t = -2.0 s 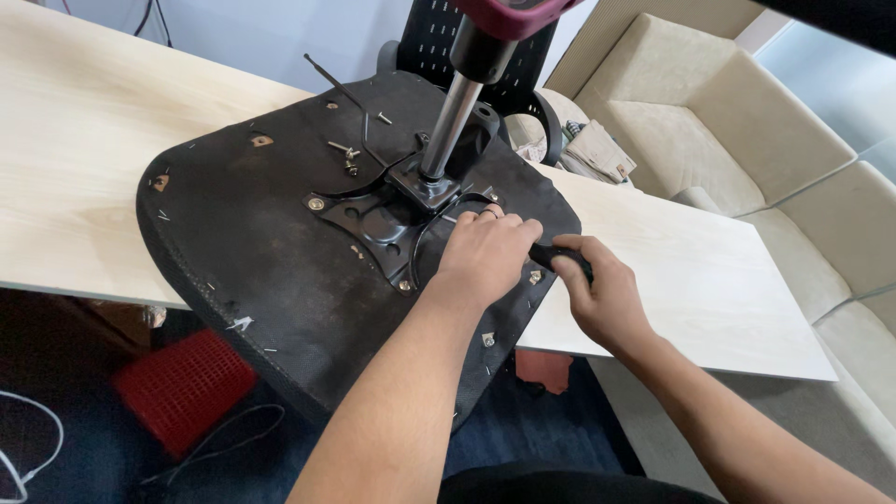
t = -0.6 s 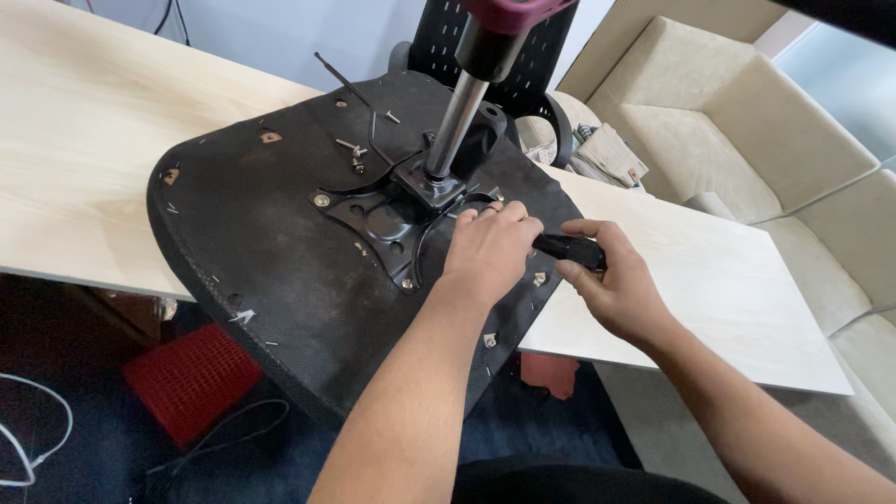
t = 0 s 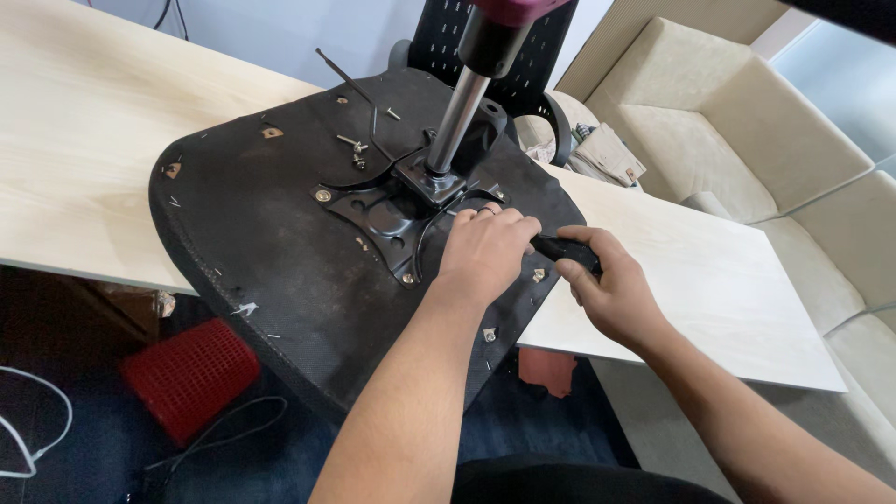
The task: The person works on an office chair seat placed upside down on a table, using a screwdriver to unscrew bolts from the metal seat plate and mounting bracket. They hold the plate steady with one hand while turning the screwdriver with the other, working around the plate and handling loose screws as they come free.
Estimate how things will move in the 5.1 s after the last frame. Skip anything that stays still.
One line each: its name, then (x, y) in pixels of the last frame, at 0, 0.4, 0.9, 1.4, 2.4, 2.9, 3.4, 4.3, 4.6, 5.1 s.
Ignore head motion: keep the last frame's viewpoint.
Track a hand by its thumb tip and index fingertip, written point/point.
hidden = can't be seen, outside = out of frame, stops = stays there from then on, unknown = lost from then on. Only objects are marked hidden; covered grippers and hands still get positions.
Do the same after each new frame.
black-handled screwdriver: (540, 244) (531, 255) (526, 255) (533, 245) (533, 237) (545, 260) (541, 254) (536, 255) (540, 261) (556, 256)
left hand: (524, 245)/(527, 241) (517, 258)/(521, 253) (518, 263)/(519, 254) (534, 258)/(529, 234) (532, 245)/(523, 231) (542, 254)/(524, 244) (535, 246)/(519, 240) (529, 247)/(518, 240) (530, 268)/(530, 247) (537, 256)/(542, 245)
right hand: (560, 265)/(562, 239) (546, 280)/(555, 253) (563, 249)/(542, 265) (569, 245)/(568, 239) (558, 258)/(562, 230) (594, 255)/(583, 285) (589, 251)/(579, 279) (564, 274)/(561, 265) (574, 257)/(563, 280) (575, 252)/(563, 261)

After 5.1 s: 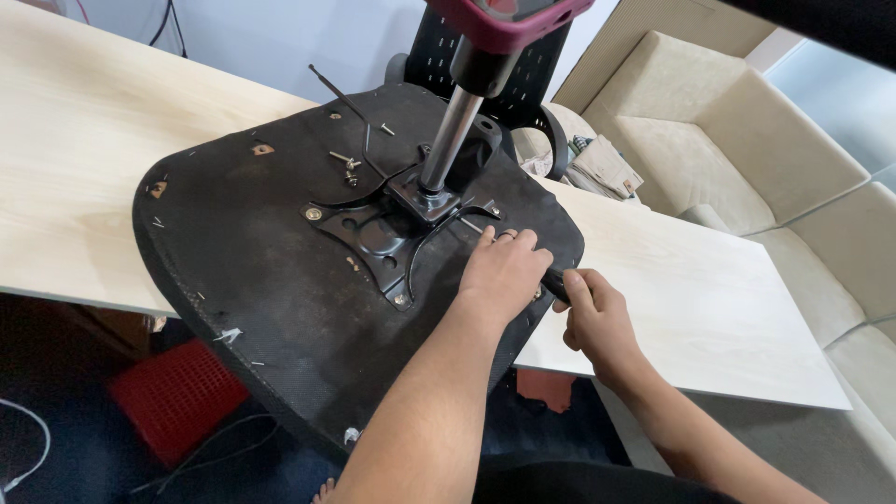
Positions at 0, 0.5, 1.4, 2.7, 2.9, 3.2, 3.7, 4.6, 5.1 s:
black-handled screwdriver: (549, 277) (544, 272) (546, 270) (540, 268) (539, 266) (538, 262) stops
right hand: (568, 273)/(556, 282) (574, 278)/(565, 276) (555, 287)/(558, 266) (552, 283)/(559, 258) (562, 272)/(559, 263) (553, 279)/(560, 258) (560, 264)/(555, 257) (569, 254)/(560, 259) (568, 264)/(563, 268)

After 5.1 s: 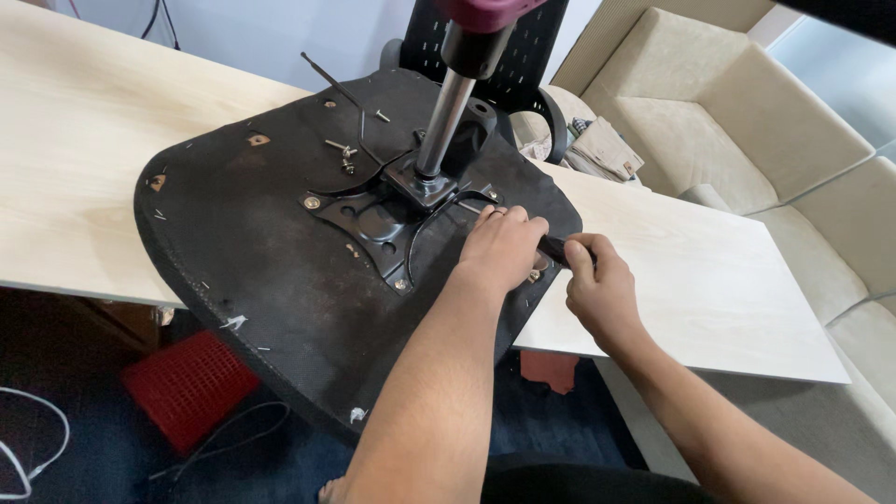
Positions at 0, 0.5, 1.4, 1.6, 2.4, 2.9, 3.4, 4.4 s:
left hand: (538, 263)/(535, 241) (536, 264)/(534, 245) (544, 250)/(534, 238) (549, 253)/(535, 237) (550, 256)/(532, 233) (555, 258)/(536, 235) (556, 252)/(534, 238) (548, 255)/(525, 246)
right hand: (570, 247)/(566, 251) (564, 263)/(564, 246) (578, 239)/(570, 250) (573, 253)/(572, 236) (577, 243)/(570, 257) (577, 248)/(571, 246) (569, 261)/(572, 242) (558, 271)/(559, 263)

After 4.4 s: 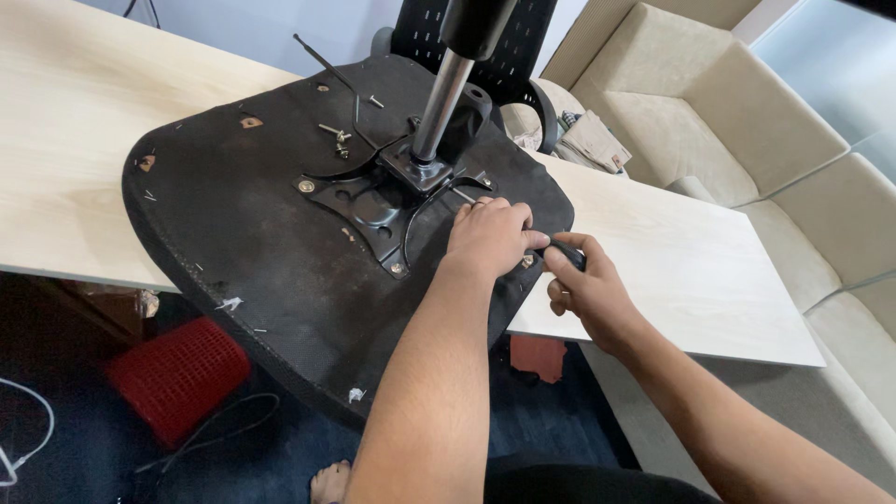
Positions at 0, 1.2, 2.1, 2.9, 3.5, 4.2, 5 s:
black-handled screwdriver: (543, 241) (506, 274) (499, 286) (500, 269) (495, 263) (488, 254) (488, 252)
left hand: (545, 240)/(523, 232) (304, 205)/(302, 183) (261, 217)/(239, 195) (331, 241)/(310, 214) (325, 225)/(304, 201) (331, 206)/(305, 180) (312, 202)/(292, 169)
right hand: (555, 256)/(556, 249) (494, 319)/(495, 312) (483, 320)/(483, 310) (500, 306)/(501, 299) (502, 295)/(498, 291) (492, 282)/(493, 282) (480, 280)/(488, 278)

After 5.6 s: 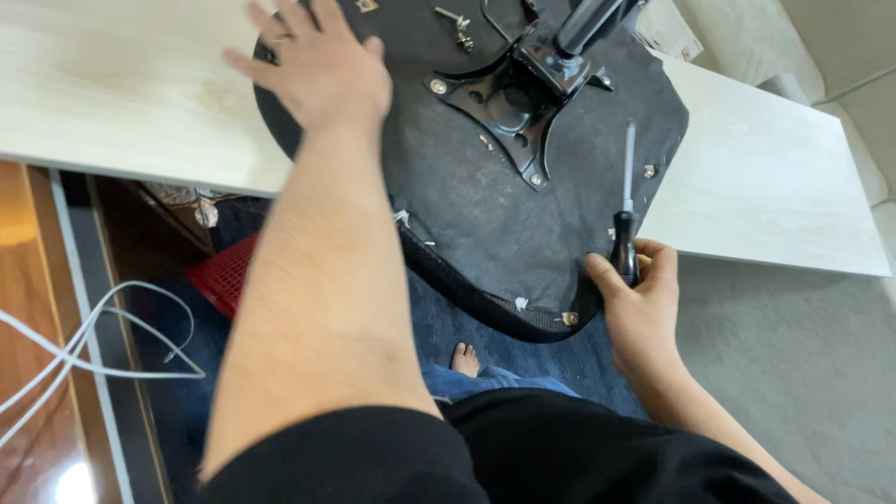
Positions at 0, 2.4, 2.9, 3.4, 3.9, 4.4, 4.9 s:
black-handled screwdriver: (626, 213) (651, 151) (635, 146) (642, 160) (662, 173) (673, 145) (527, 180)
black office chair seat with metal plate and post: (484, 126) (491, 124) (492, 119) (505, 121) (518, 118) (523, 120) (525, 126)
left hand: (369, 37)/outside (292, 95)/(258, 116) unknown
right hand: (592, 257)/(624, 244) (623, 206)/(653, 183) (610, 199)/(640, 184) (616, 206)/(644, 199) (639, 217)/(669, 206) (654, 190)/(681, 179) (527, 226)/(550, 203)

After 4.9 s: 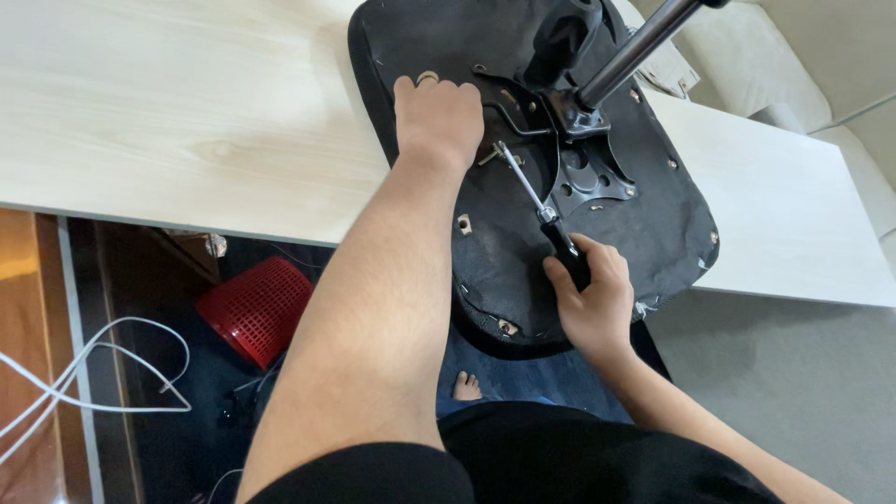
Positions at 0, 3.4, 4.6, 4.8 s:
black-handled screwdriver: (547, 218) (555, 232) (551, 248) (557, 250)
black office chair seat with metal plate and post: (539, 165) (556, 184) (515, 184) (513, 183)
left hand: (459, 119)/(459, 116) (467, 114)/(470, 120) (468, 173)/(471, 188) (467, 181)/(467, 190)
right hand: (550, 261)/(569, 238) (556, 273)/(576, 252) (556, 288)/(578, 265) (558, 290)/(582, 266)

